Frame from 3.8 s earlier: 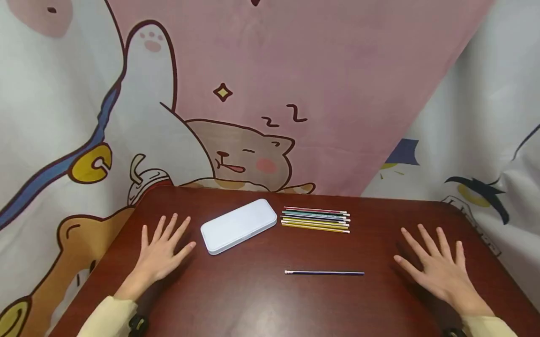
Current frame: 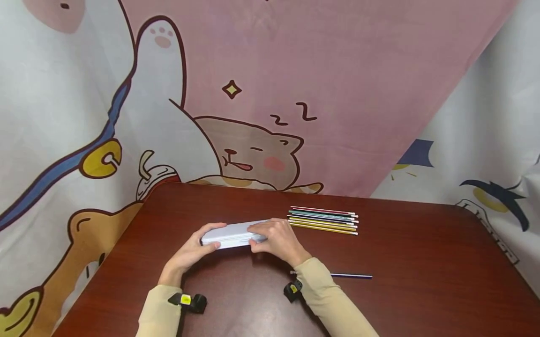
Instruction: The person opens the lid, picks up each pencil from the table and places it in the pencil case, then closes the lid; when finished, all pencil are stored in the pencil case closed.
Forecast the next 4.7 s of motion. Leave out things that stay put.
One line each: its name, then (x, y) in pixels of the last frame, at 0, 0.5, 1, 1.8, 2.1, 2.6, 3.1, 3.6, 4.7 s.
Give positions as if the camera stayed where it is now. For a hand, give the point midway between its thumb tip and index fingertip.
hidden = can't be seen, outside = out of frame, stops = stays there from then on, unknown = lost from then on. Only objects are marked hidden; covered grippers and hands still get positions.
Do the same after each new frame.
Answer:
right hand: (255, 236) (256, 237) (279, 234) (290, 224) (293, 213) (296, 205) (292, 206) (293, 207) (330, 222)

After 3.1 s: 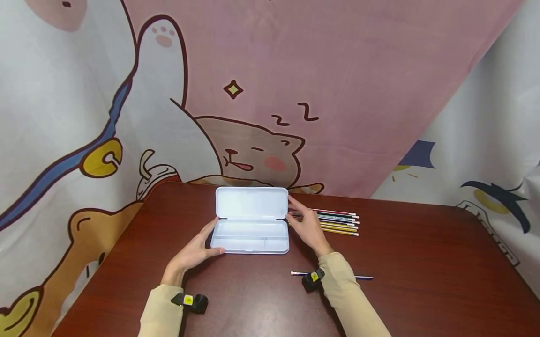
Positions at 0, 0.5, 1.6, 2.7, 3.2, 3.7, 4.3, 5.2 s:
dark blue pencil: (320, 274) (320, 274) (320, 274) (320, 274) (331, 275) (331, 272) (328, 260) (307, 239)
right hand: (293, 206) (293, 207) (331, 223) (354, 260) (356, 272) (356, 272) (353, 261) (333, 243)

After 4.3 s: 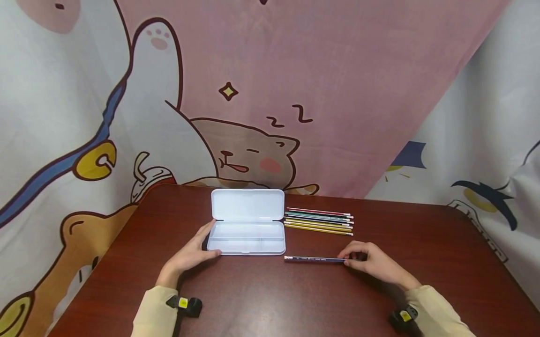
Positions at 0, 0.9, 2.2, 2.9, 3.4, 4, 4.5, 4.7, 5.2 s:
dark blue pencil: (323, 259) (303, 239) (259, 234) (247, 235) hidden hidden hidden hidden hidden
right hand: (348, 261) (328, 243) (287, 235) (269, 236) (267, 236) (274, 235) (284, 237) (290, 238) (310, 235)

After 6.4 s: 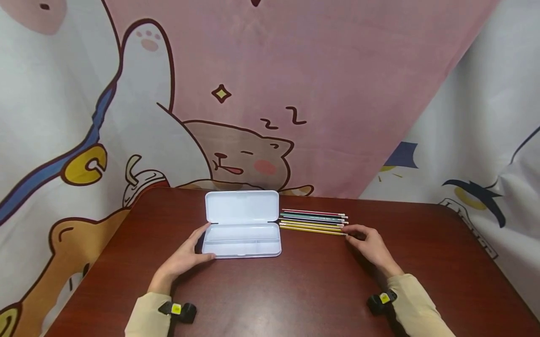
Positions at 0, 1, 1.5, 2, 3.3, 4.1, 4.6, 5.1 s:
yellow pencil: (314, 230) (313, 234) (316, 235) (311, 234) (279, 233) (255, 235) (243, 235) (239, 238)
right hand: (351, 234) (348, 237) (352, 236) (348, 237) (314, 233) (289, 232) (276, 233) (273, 234)

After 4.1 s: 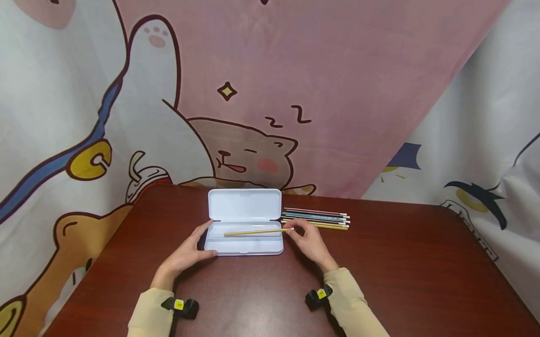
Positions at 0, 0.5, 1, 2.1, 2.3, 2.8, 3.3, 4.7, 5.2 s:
yellow pencil: (258, 232) (246, 232) stops
yellow pencil: (323, 227) (323, 227) (323, 227) (323, 227) (323, 227) (323, 227) (315, 227) (290, 228) (262, 222)
right hand: (291, 230) (278, 231) (276, 233) (306, 230) (318, 228) (340, 226) (345, 231) (316, 231) (290, 226)

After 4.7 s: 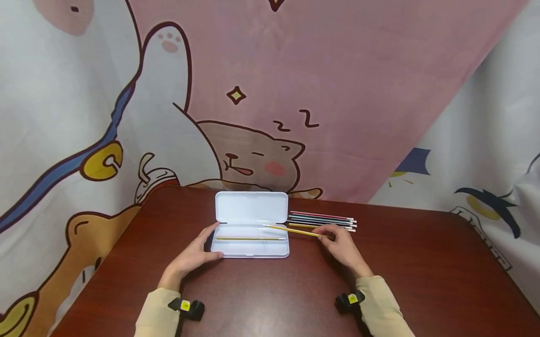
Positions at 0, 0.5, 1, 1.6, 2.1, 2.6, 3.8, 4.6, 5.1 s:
yellow pencil: (297, 231) (269, 225) (252, 233) stops
right hand: (322, 235) (296, 230) (278, 233) (283, 233) (310, 228) (333, 226) (352, 234) (354, 235) (350, 237)

